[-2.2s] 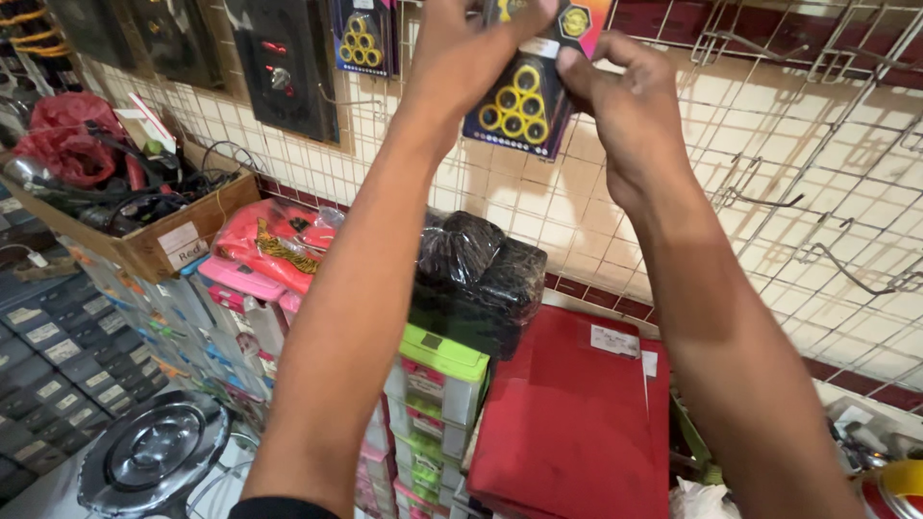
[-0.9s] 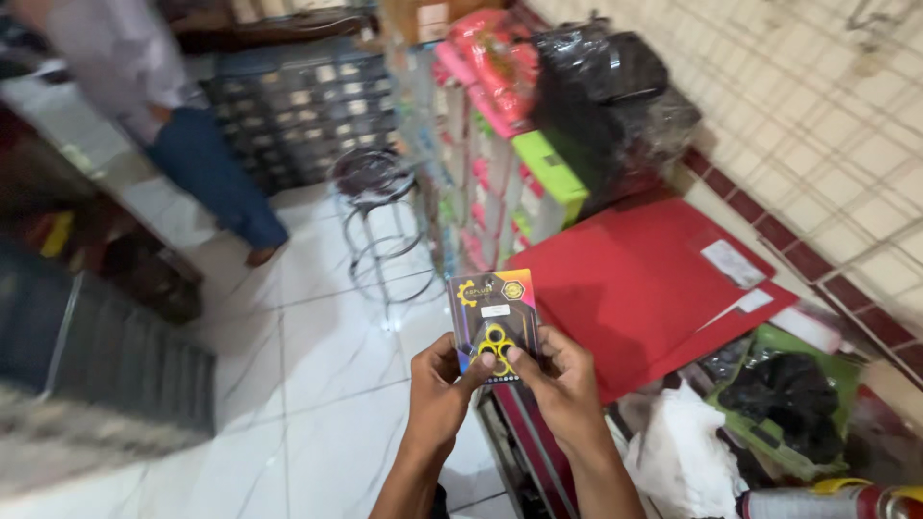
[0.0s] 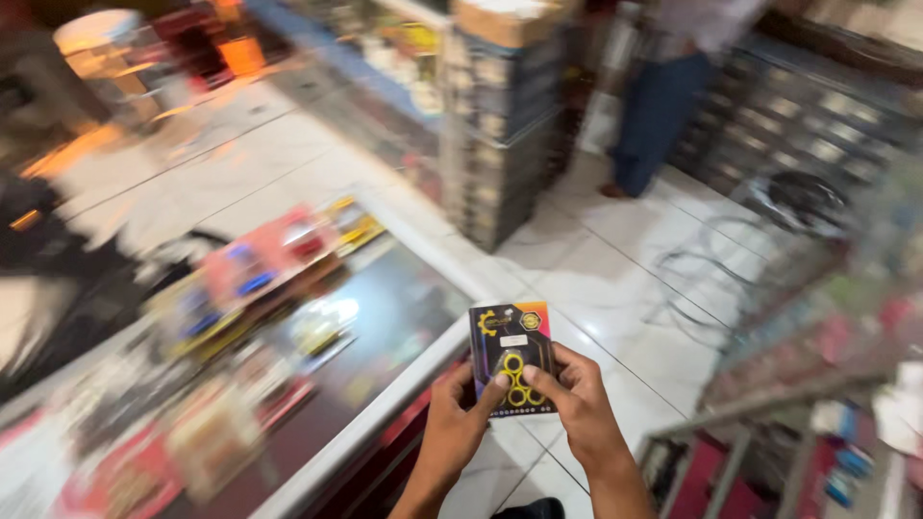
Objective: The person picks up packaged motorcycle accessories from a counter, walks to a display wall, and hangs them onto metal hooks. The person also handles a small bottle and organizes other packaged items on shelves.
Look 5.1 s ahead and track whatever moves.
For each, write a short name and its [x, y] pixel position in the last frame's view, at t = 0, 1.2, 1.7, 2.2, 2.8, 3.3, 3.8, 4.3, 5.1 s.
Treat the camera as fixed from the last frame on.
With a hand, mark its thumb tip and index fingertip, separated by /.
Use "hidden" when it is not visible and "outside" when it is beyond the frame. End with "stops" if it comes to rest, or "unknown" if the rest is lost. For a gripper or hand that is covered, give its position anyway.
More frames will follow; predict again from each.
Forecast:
blister pack of yellow rollers: [513, 359] outside outside outside outside outside outside outside outside
left hand: [505, 377]/[510, 368] outside outside outside unknown
right hand: [529, 369]/[516, 355] outside outside outside outside outside outside outside outside

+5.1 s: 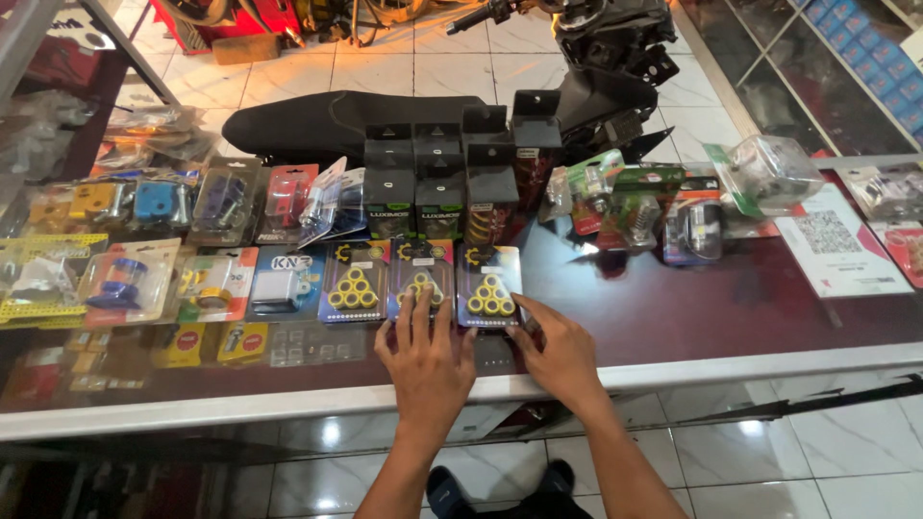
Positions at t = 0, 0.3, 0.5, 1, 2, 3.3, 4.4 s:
left hand: [470, 333]/[447, 300] [512, 334]/[492, 302] [615, 344]/[610, 310] outside outside outside unknown
right hand: [507, 329]/[513, 294] [531, 331]/[539, 294] [624, 343]/[631, 308] outside outside outside unknown

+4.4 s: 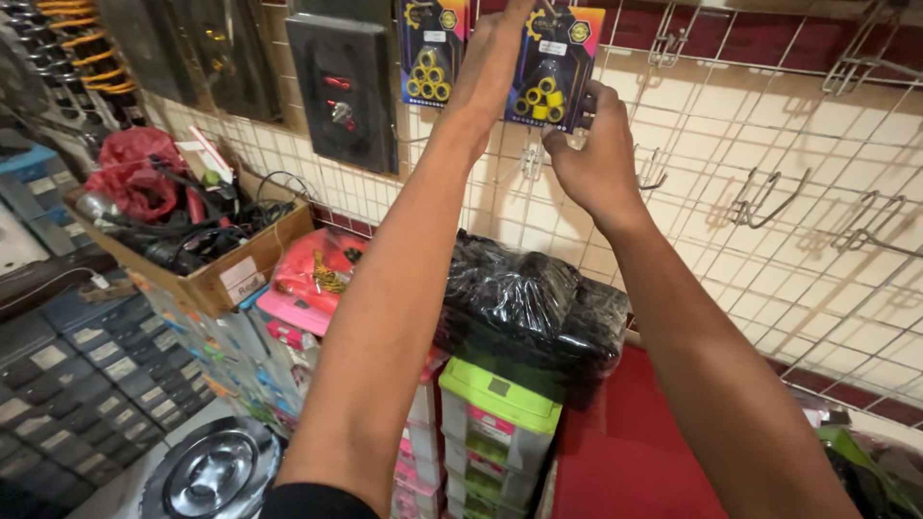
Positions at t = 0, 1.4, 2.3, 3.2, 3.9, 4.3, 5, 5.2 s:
blister pack of jumbled yellow rollers: [554, 68] [520, 61] [493, 374] outside hidden hidden hidden hidden
left hand: outside/[549, 41] outside [499, 427]/[495, 398] outside unknown
right hand: [550, 134]/[589, 85] [560, 95]/[548, 78] [523, 414]/[516, 400] outside unknown

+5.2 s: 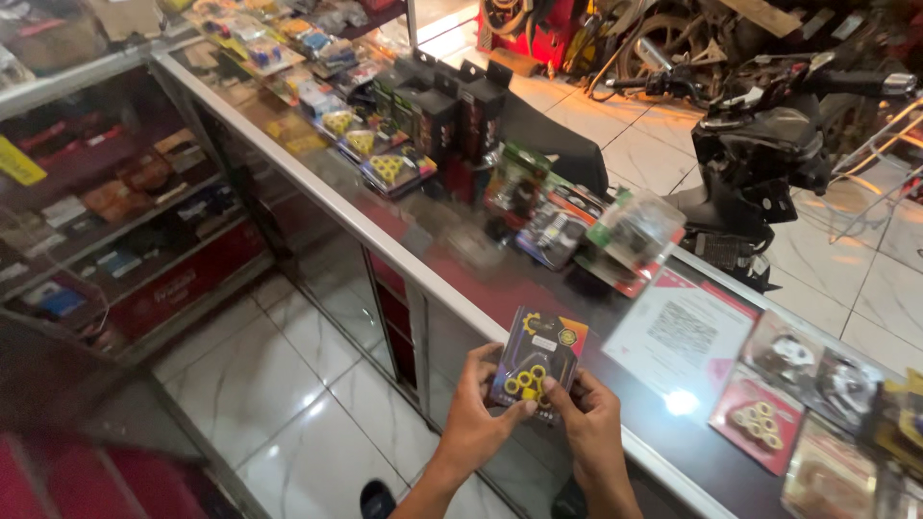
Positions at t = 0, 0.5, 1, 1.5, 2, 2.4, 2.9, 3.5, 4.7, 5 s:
blister pack of jumbled yellow rollers: [539, 362] [384, 283] [380, 224] [419, 202] [427, 195] [427, 188] [422, 185] [418, 185] hidden hidden
left hand: [536, 407]/[503, 349] [366, 315]/[356, 270] [356, 254]/[355, 215] [391, 227]/[396, 198] [379, 166]/[387, 147] [386, 177]/[392, 157] [386, 179]/[392, 160] [387, 178]/[392, 159] [525, 490]/[565, 482] outside
right hand: [550, 382]/[545, 372] [387, 313]/[433, 271] [376, 262]/[425, 221] [404, 237]/[434, 204] [416, 218]/[439, 193] [410, 210]/[438, 188] [406, 206]/[432, 186] [400, 207]/[429, 187] outside outside

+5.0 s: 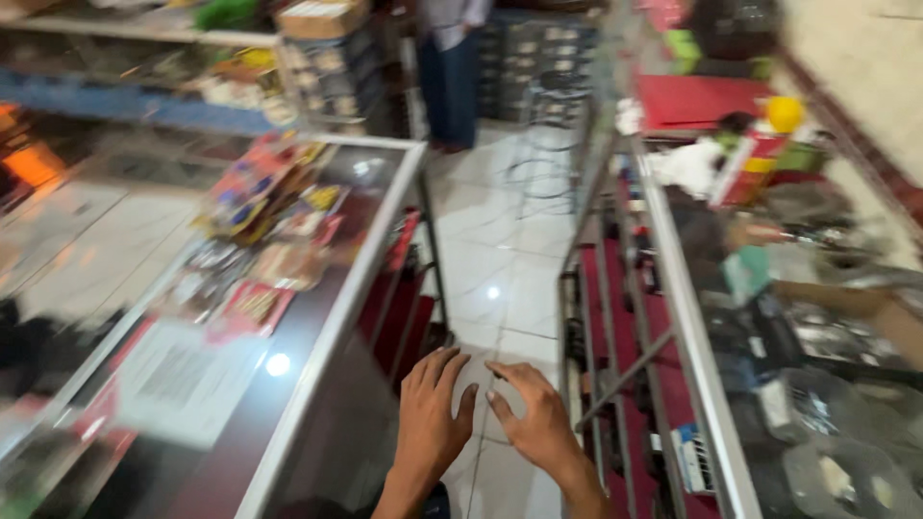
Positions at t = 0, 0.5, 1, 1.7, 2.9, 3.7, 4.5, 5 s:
left hand: [470, 391]/[463, 357] [511, 282]/[512, 255] [518, 201]/[518, 179] [562, 134]/[567, 112] outside outside outside outside
right hand: [491, 395]/[490, 365] [528, 286]/[537, 263] [536, 219]/[547, 204] [585, 130]/[595, 121] outside outside outside outside

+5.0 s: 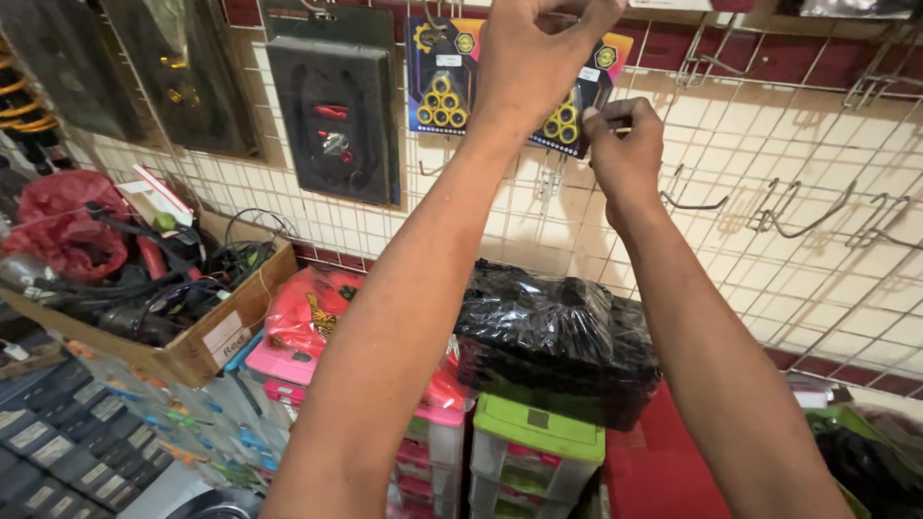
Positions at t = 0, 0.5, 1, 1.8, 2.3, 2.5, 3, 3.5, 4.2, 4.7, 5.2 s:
blister pack of yellow rollers: [580, 92] [587, 97] [596, 94] [573, 110] [496, 285] [501, 346] [443, 518] outside outside hidden hidden
left hand: [620, 4]/outside [615, 9]/[565, 0] outside/[598, 13] [580, 40]/[570, 39] [503, 303]/[504, 283] [504, 369]/[501, 348] outside outside outside unknown
right hand: [586, 114]/[600, 114] [615, 112]/[623, 109] [625, 109]/[630, 101] [603, 130]/[612, 121] [530, 316]/[527, 298] [524, 385]/[526, 363] outside/[464, 514] outside outside unknown

